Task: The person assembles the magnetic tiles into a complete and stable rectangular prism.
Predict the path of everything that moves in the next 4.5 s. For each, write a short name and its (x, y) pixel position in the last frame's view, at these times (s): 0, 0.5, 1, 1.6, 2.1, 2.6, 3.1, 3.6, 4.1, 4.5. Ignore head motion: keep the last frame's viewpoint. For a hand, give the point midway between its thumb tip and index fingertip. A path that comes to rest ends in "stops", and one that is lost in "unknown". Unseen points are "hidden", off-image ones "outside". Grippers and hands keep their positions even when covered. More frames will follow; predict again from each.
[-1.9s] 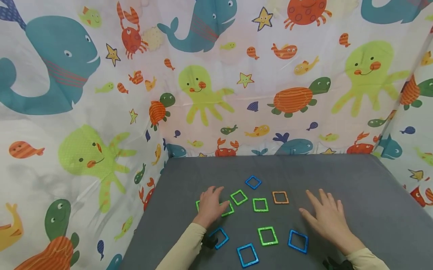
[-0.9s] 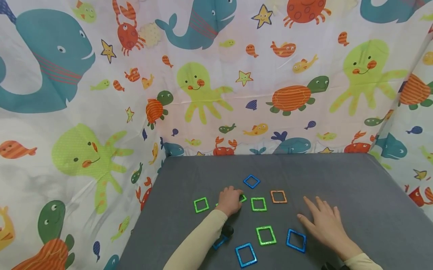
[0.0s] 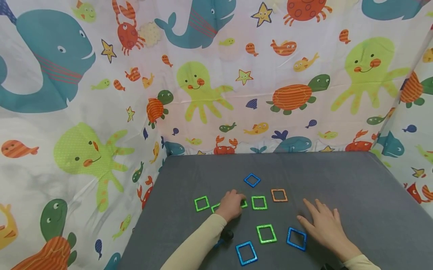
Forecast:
green square magnetic tile: (240, 202) (239, 204) (239, 204) (240, 203) (241, 202) (244, 206) stops
left hand: (243, 201) (242, 205) (242, 206) (243, 205) (244, 204) (247, 209) (248, 211) stops
right hand: (301, 207) (297, 209) (282, 206) (262, 202) (258, 203) (260, 208) stops

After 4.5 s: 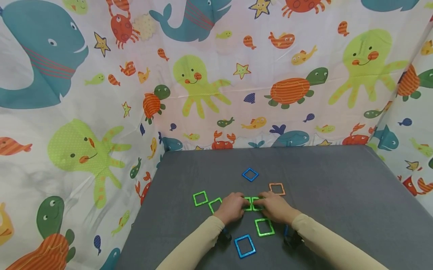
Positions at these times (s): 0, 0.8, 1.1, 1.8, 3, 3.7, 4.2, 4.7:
green square magnetic tile: (216, 205) (218, 206) (219, 206) (219, 206) (221, 205) (233, 198) stops
left hand: (247, 206) (229, 200) (225, 202) (223, 204) (224, 204) (237, 196) (238, 198) (239, 200)

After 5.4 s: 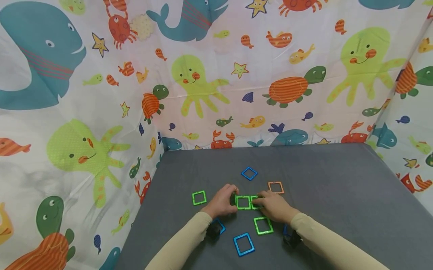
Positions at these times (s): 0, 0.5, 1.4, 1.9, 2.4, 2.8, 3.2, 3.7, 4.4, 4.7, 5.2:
right hand: (258, 204) (258, 204) (258, 204) (258, 204) (258, 204) (257, 204) (256, 202) (249, 186) (245, 175) (245, 176) (245, 180)

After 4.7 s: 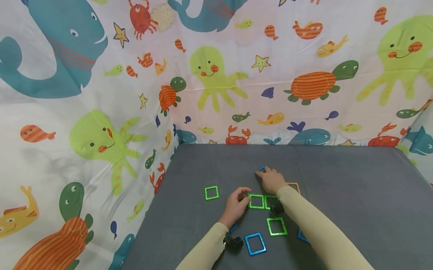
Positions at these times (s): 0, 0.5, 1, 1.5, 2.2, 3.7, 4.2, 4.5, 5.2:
blue square magnetic tile: (262, 171) (262, 176) (261, 178) (260, 180) (266, 176) (256, 187) stops
right hand: (260, 175) (260, 179) (260, 182) (261, 181) (268, 173) (260, 181) stops

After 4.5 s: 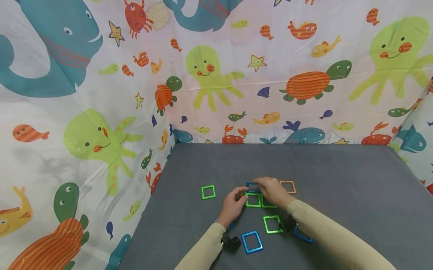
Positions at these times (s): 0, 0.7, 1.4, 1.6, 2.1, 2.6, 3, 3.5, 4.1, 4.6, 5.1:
right hand: (256, 182) (255, 183) (256, 184) (255, 184) (255, 184) (256, 184) (256, 184) (259, 184) (273, 183) (284, 186) (285, 186)

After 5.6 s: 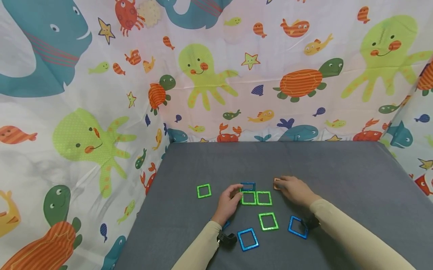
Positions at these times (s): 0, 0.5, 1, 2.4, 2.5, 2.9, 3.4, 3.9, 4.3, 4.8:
orange and blue square magnetic tile: (279, 184) (277, 183) (279, 179) (265, 182) (264, 182) (263, 184) (262, 186) stops
right hand: (276, 185) (276, 181) (280, 175) (267, 176) (266, 177) (265, 178) (263, 181) stops

